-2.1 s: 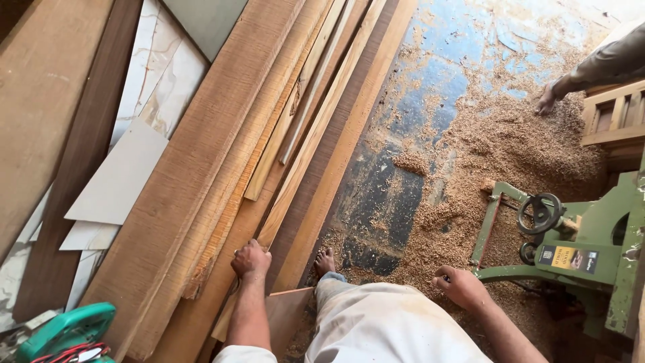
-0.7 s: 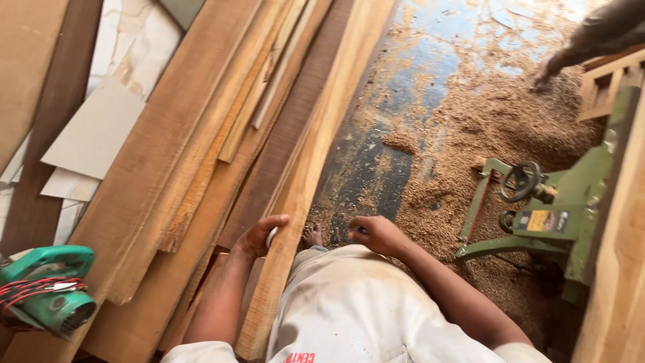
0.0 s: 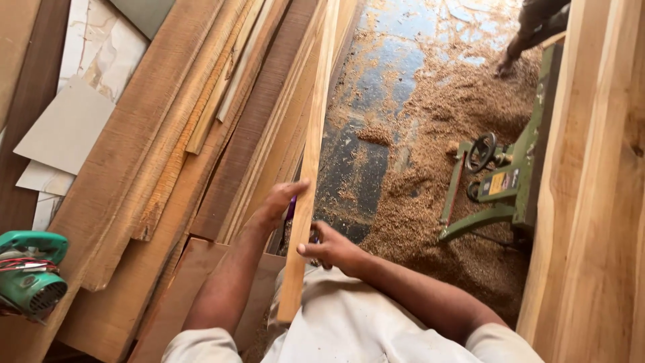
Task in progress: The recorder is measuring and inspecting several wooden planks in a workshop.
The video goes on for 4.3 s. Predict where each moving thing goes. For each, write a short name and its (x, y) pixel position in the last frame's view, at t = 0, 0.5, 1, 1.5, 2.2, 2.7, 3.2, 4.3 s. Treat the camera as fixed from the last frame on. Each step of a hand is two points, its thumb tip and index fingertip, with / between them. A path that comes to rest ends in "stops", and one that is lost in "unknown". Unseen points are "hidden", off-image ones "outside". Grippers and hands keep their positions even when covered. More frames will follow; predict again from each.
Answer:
long narrow wooden strip: (316, 121) (324, 139) (319, 159) (321, 169) (331, 163) (432, 197) (622, 340) (638, 306)
white and purple tape measure: (290, 209) (288, 299) (301, 300) (308, 306) (306, 312) (348, 350) outside hidden
blue pen: (314, 238) (326, 260) (338, 283) (350, 308) (351, 313) outside outside hidden
left hand: (306, 182)/(307, 195) (301, 266)/(318, 275) (311, 267)/(327, 275) (322, 282)/(331, 282) (326, 290)/(329, 287) (380, 342)/(380, 344) outside outside/(582, 325)
right hand: (298, 247)/(304, 229) (318, 233)/(320, 218) (330, 285)/(334, 258) (325, 312)/(336, 279) (330, 318)/(336, 286) outside/(397, 349) outside outside

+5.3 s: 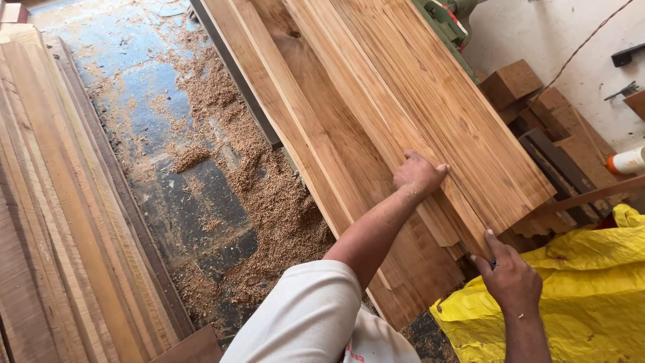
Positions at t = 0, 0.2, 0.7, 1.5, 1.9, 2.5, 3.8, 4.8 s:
long narrow wooden strip: (378, 106) (380, 105) (403, 104) (406, 93) (418, 107) (398, 131) (377, 118) (407, 139)
blue pen: (493, 264) (494, 264) (496, 269) (498, 278) (503, 283) (499, 274) (505, 292) (499, 292)
left hand: (448, 166)/(405, 156) (448, 167)/(406, 156) (456, 177)/(410, 159) (457, 180)/(410, 160) (457, 179)/(415, 163) (322, 239)/(322, 241) (324, 259)/(317, 259) (319, 268)/(315, 266)
right hand: (474, 259)/(489, 232) (475, 259)/(493, 236) (479, 271)/(497, 248) (477, 270)/(499, 250) (480, 273)/(503, 254) (477, 267)/(495, 247) (473, 281)/(505, 274) (479, 288)/(508, 277)

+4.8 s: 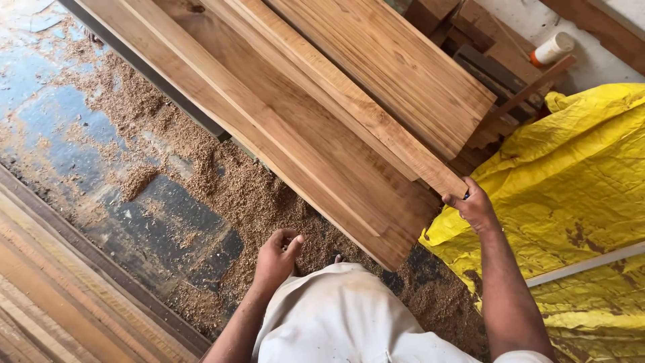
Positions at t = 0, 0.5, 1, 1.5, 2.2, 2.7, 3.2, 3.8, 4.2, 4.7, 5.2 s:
long narrow wooden strip: (338, 86) (365, 97) (392, 103) (461, 79) stops
white and purple tape measure: hidden (294, 269) (385, 247) (412, 209) (336, 212) (344, 216) (337, 208) (260, 316) (199, 335) (108, 248) outside
blue pen: (466, 195) (472, 209) hidden hidden (450, 63) (444, 62) (448, 63) (413, 91) hidden hidden hidden
left hand: (302, 238)/(298, 239) (303, 245)/(300, 239) (407, 252)/(372, 215) (427, 208)/(418, 204) (345, 200)/(341, 204) (354, 202)/(350, 208) (346, 198)/(341, 203) (266, 308)/(263, 306) (200, 322)/(200, 320) (110, 236)/(113, 240) (3, 76)/(9, 82)
right hand: (448, 198)/(469, 179) (479, 180)/(461, 188) (464, 206)/(458, 203) (471, 170)/(470, 168) (436, 68)/(439, 69) (430, 63)/(438, 68) (437, 62)/(441, 61) (395, 99)/(400, 76) (333, 76)/(347, 61) (271, 17)/(279, 2) outside

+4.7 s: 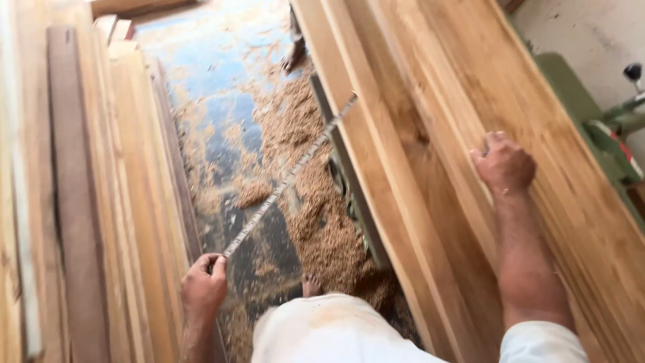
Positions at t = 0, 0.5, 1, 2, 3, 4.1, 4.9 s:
long narrow wooden strip: (464, 116) (464, 116) (464, 116) (464, 116) (464, 116) (464, 116) (445, 125)
white and purple tape measure: (213, 265) (228, 68) outside outside outside hidden (395, 2)
left hand: (220, 257)/(219, 257) (231, 82)/(231, 85) (263, 3)/(262, 8) outside outside (400, 0)/outside (395, 109)/(397, 103)
right hand: (472, 152)/(488, 144) (436, 71)/(462, 61) (405, 50)/(438, 45) (401, 53)/(433, 51) (403, 54)/(434, 51) (420, 101)/(442, 91) (481, 257)/(507, 253)

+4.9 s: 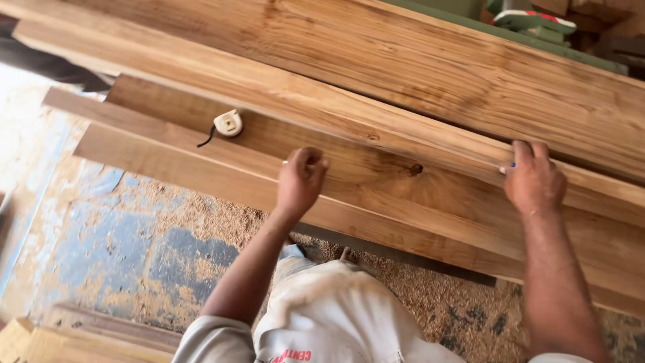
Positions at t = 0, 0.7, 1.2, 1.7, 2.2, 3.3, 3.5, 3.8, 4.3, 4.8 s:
long narrow wooden strip: (353, 109) (357, 157) (328, 193) (218, 198) (221, 137) (335, 265) (354, 248) (368, 222) (356, 206) (368, 176)
blue pen: (511, 165) (513, 217) (528, 263) (493, 249) (461, 236) (461, 321) (478, 313) (462, 277) (505, 212) (554, 135)
left hand: (325, 163)/(319, 155) (281, 133)/(302, 125) (246, 194)/(295, 167) (238, 229)/(276, 201) (259, 180)/(247, 156) (258, 244)/(260, 235) (271, 223)/(273, 209) (277, 201)/(277, 178) (300, 203)/(293, 181) (324, 153)/(314, 142)
right hand: (506, 167)/(517, 143) (525, 197)/(540, 187) (515, 251)/(545, 237) (453, 238)/(472, 222) (432, 232)/(447, 212) (498, 320)/(473, 289) (507, 304)/(480, 288) (474, 255)/(460, 265) (465, 255)/(472, 266) (531, 125)/(527, 120)

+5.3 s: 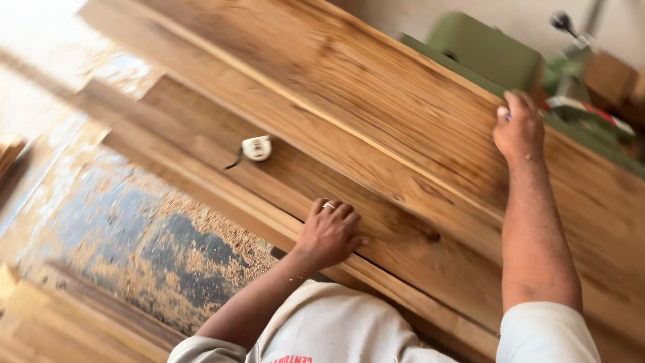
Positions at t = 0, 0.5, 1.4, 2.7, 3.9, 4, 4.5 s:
blue pen: (508, 117) (501, 132) (490, 134) hidden (605, 134) (621, 161) hidden
wide wooden plank: (433, 126) (409, 115) (440, 119) hidden (466, 75) (463, 80) (441, 118)
left hand: (367, 237)/(355, 214) (374, 226)/(364, 186) (403, 160)/(407, 169) (465, 264)/(472, 238) (461, 129)/(484, 69) (435, 115)/(464, 51) (391, 149)/(422, 132)
right hand: (504, 111)/(505, 99) (496, 120)/(497, 112) (486, 125)/(491, 111) unknown

